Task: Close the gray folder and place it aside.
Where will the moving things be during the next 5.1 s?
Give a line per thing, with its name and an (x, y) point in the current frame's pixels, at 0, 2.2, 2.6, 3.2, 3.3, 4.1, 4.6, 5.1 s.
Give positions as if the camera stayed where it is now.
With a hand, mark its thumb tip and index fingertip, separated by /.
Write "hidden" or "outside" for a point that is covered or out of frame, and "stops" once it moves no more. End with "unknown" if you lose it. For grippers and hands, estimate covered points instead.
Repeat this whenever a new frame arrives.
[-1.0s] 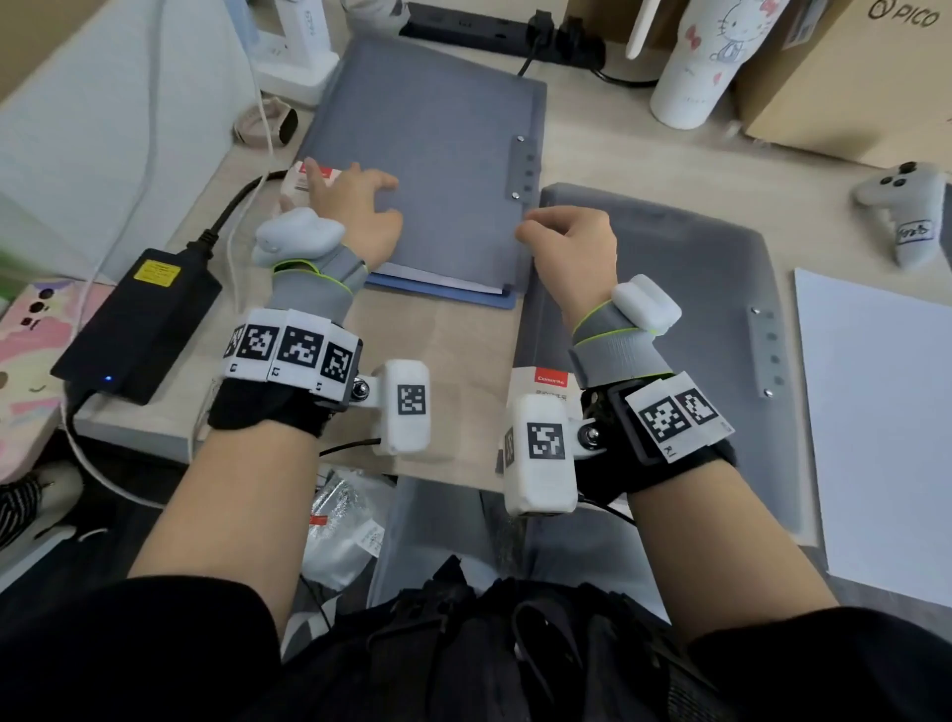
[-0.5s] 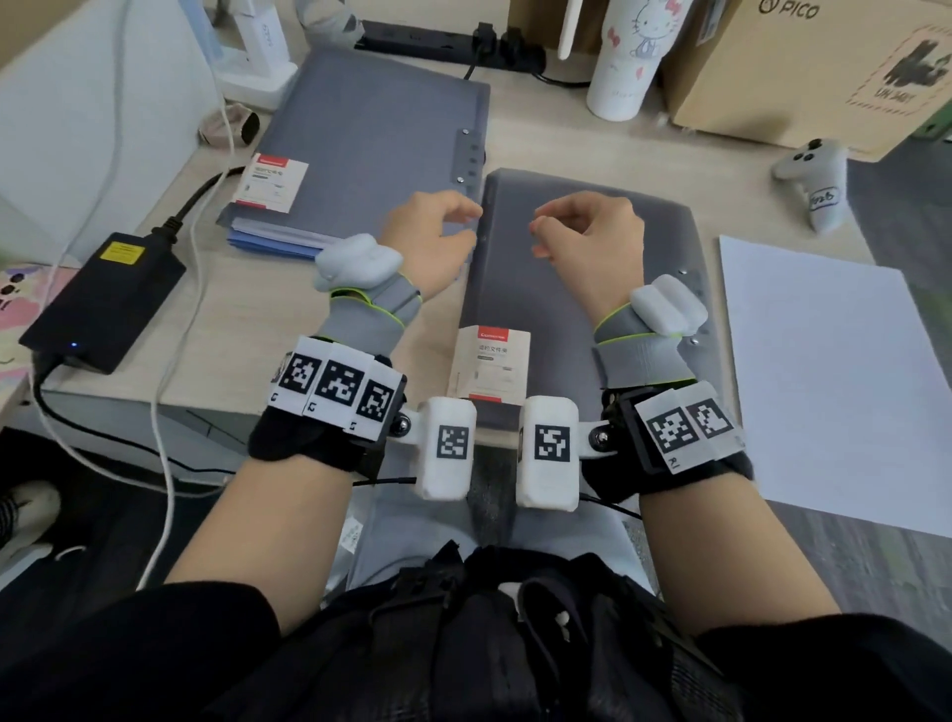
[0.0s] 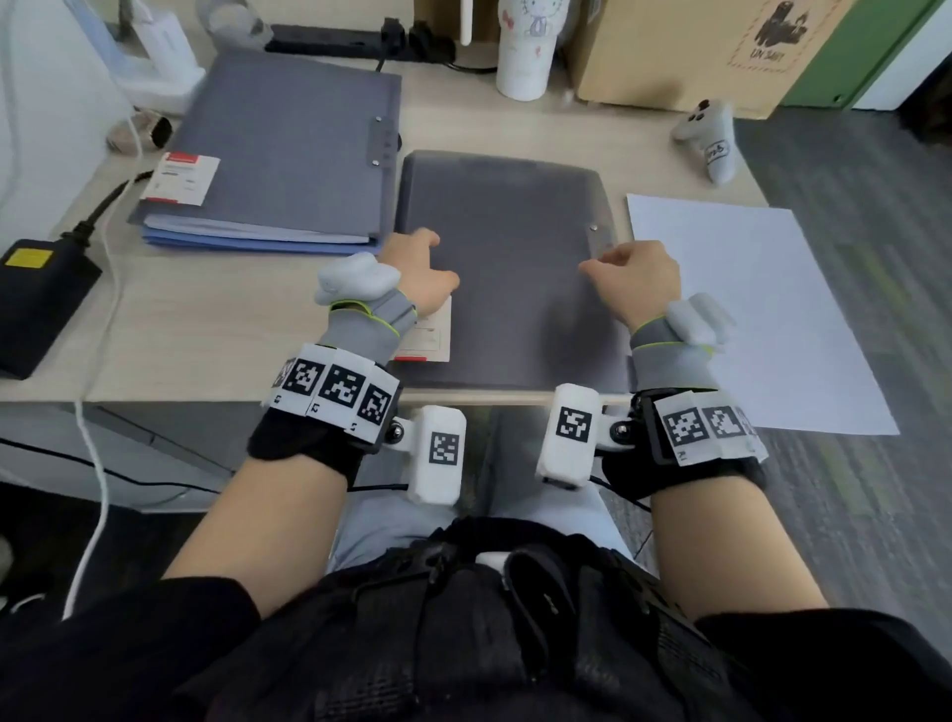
gray folder with metal clips: (513, 268) (340, 261) (352, 270) (403, 275) (403, 274) (417, 282) (413, 285) (413, 274)
left hand: (449, 274)/(434, 237) (66, 171)/(88, 179) (106, 282)/(105, 279) (128, 262)/(141, 260) (123, 246)/(130, 283) (158, 264)/(159, 263) (113, 207)/(151, 220) (167, 201)/(174, 169)
right hand: (593, 265)/(594, 256) (123, 198)/(183, 146) (145, 266)/(173, 215) (276, 226)/(302, 176) (273, 243)/(328, 177) (264, 270)/(327, 197) stops

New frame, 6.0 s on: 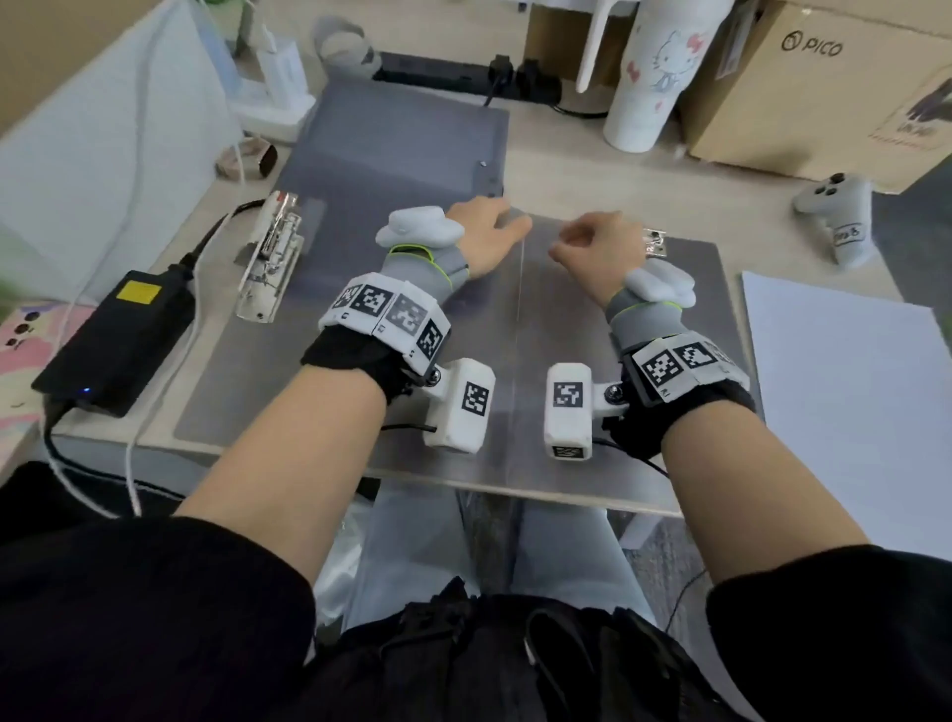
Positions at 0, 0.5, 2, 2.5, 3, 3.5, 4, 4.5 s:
white paper sheets: (855, 402) (855, 402) (855, 402) (855, 402) (855, 402) (855, 402) (845, 409) (830, 406)
left hand: (525, 218)/(506, 214) (589, 227)/(595, 239) (649, 192)/(641, 194) (639, 251)/(685, 224) (657, 252)/(683, 218) (798, 322)/(818, 310) (807, 427)/(838, 409) (792, 412)/(832, 400)
right hand: (557, 247)/(554, 237) (606, 274)/(665, 248) (600, 277)/(679, 243) (603, 281)/(676, 245) (664, 268)/(672, 290) (862, 328)/(836, 331) (907, 440)/outside (948, 463)/outside

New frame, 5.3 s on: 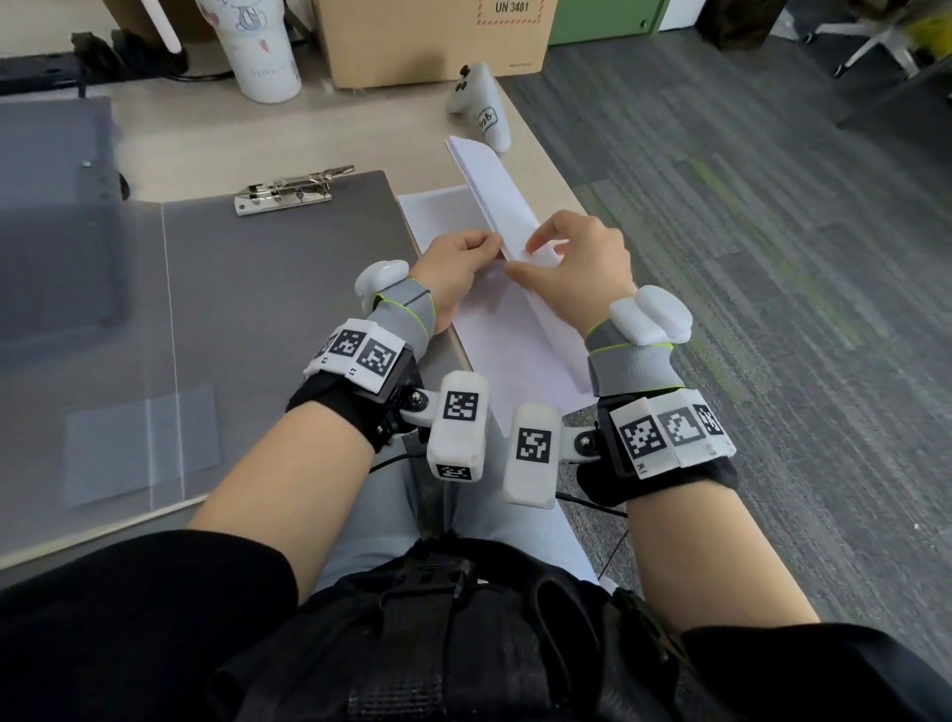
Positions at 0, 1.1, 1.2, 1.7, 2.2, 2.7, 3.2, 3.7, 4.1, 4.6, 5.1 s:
white paper sheets: (513, 290) (528, 287) (528, 295) (522, 267) (459, 78) (273, 85) (213, 160) (303, 293) (314, 326) (303, 312) (304, 312)
left hand: (497, 240)/(501, 258) (502, 247)/(512, 260) (500, 250)/(509, 262) (495, 236)/(510, 246) (360, 141)/(372, 152) (102, 120)/(110, 111) (46, 175)/(55, 196) (157, 303)/(192, 231) (171, 323)/(216, 291) (179, 300)/(188, 300) (195, 306)/(191, 284)
right hand: (503, 260)/(526, 247) (542, 257)/(570, 241) (500, 265)/(546, 263) (602, 270)/(584, 249) (608, 145)/(571, 72) (370, 193)/(374, 167) (310, 173)/(324, 161) (415, 256)/(410, 204) (417, 283)/(407, 247) (401, 271)/(391, 270) (389, 270)/(403, 243)

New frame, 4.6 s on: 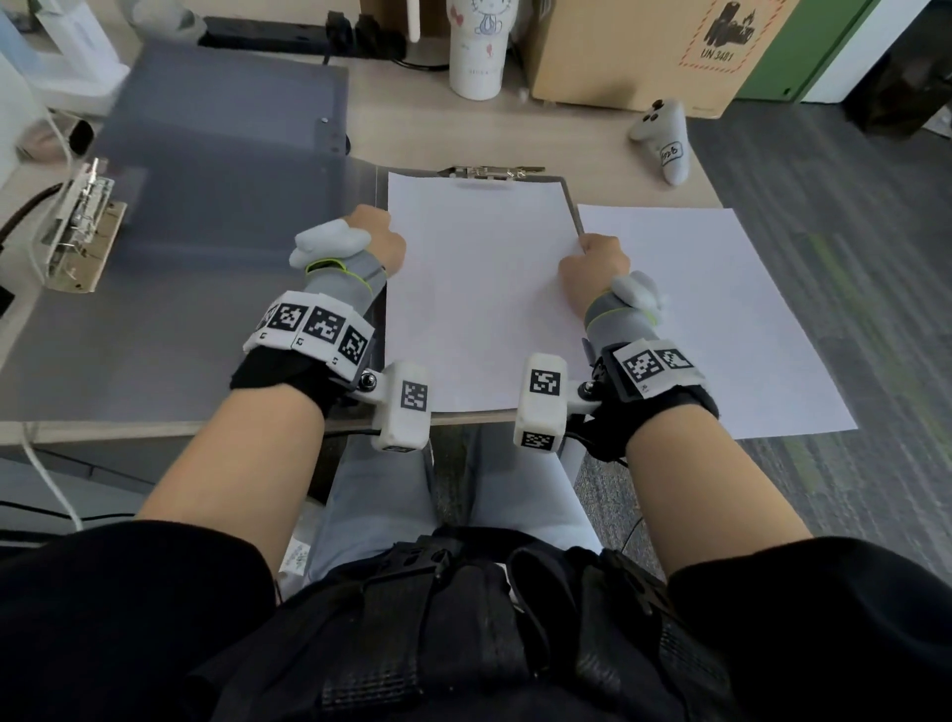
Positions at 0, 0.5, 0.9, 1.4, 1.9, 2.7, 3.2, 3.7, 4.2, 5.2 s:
white paper sheets: (714, 313) (714, 313) (714, 313) (714, 313) (714, 313) (714, 313) (714, 313) (714, 313) (714, 313) (689, 305)
left hand: (379, 250)/(375, 253) (388, 259)/(383, 240) (412, 234)/(411, 192) (415, 228)/(409, 187) (453, 172)/(433, 183) (450, 150)/(440, 158) (451, 162)/(442, 170) (445, 193)/(429, 178) (513, 243)/(502, 212) (626, 324)/(604, 263)
right hand: (576, 271)/(571, 268) (563, 267)/(576, 247) (505, 239)/(522, 228) (473, 209)/(530, 180) (465, 211)/(491, 160) (461, 208)/(488, 162) (460, 207)/(489, 163) (459, 207)/(489, 161) (548, 204)/(546, 193) (757, 328)/(805, 319)

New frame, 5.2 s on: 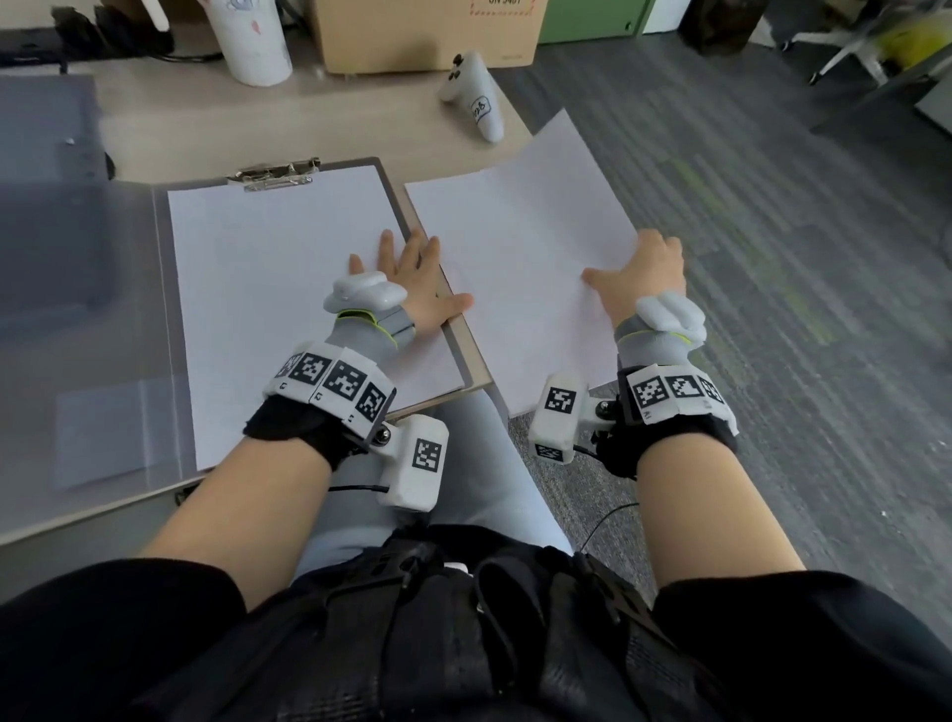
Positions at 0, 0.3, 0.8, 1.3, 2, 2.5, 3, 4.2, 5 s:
gray folder with metal clips: (167, 327) (167, 327) (167, 327) (167, 327) (242, 317) (230, 312) (244, 285) (215, 285) (206, 288)
white paper sheets: (535, 260) (531, 243) (498, 91) (246, 151) (46, 312) (85, 310) (124, 281) (108, 300) (110, 303)
left hand: (465, 297)/(432, 238) (462, 293)/(424, 238) (376, 127)/(376, 127) (55, 167)/(54, 139) outside outside outside outside outside
right hand: (589, 271)/(631, 252) (616, 242)/(636, 225) (622, 93)/(635, 79) (364, 197)/(367, 128) (91, 313)/(81, 209) (132, 309)/(132, 212) (193, 287)/(183, 191) (160, 305)/(176, 214) (149, 316)/(186, 235)

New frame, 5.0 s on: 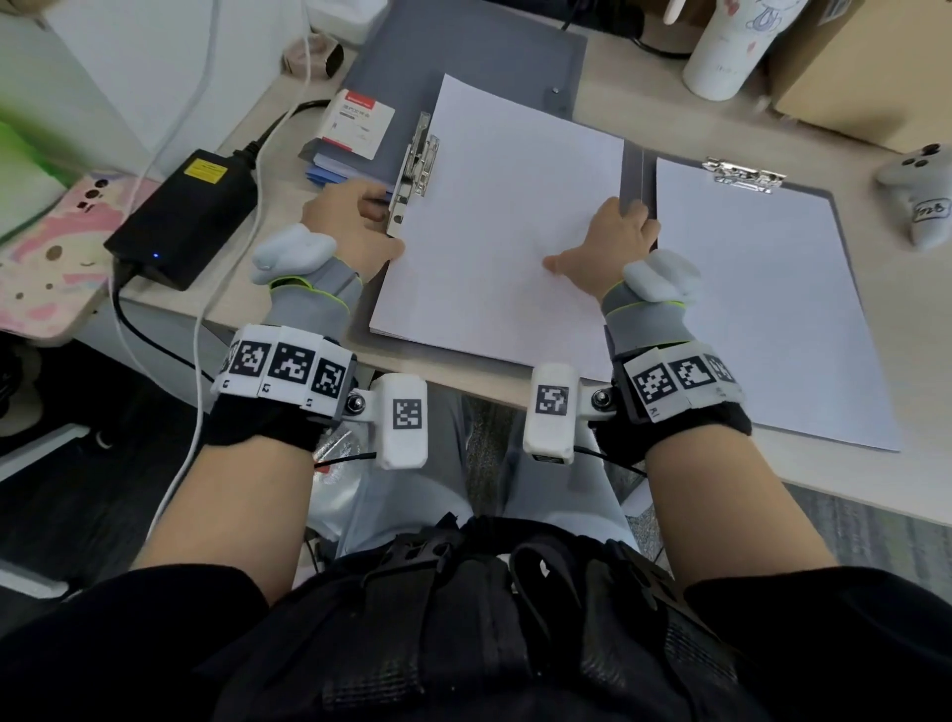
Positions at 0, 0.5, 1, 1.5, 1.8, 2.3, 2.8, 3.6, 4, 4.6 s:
gray folder with metal clips: (640, 268) (633, 255) (634, 247) (637, 244) (641, 249) (639, 265) (657, 275) (690, 294) stops
white paper sheets: (503, 226) (509, 222) (503, 225) (506, 228) (504, 228) (502, 222) (530, 232) (682, 63) (666, 68) (559, 195)
left hand: (406, 242)/(401, 205) (429, 150)/(413, 154) (437, 143)/(434, 111) (423, 157)/(423, 107) (416, 178)/(419, 128) (386, 203)/(387, 208) (427, 256)/(430, 262) (529, 65)/(515, 29) (504, 61)/(522, 49) (392, 148)/(403, 171)
right hand: (552, 259)/(612, 208) (503, 215)/(562, 186) (517, 195)/(570, 172) (501, 174)/(577, 136) (502, 191)/(563, 161) (540, 201)/(597, 195) (608, 238)/(640, 234) (711, 131)/(741, 96) (690, 138)/(713, 119) (606, 219)/(622, 225)

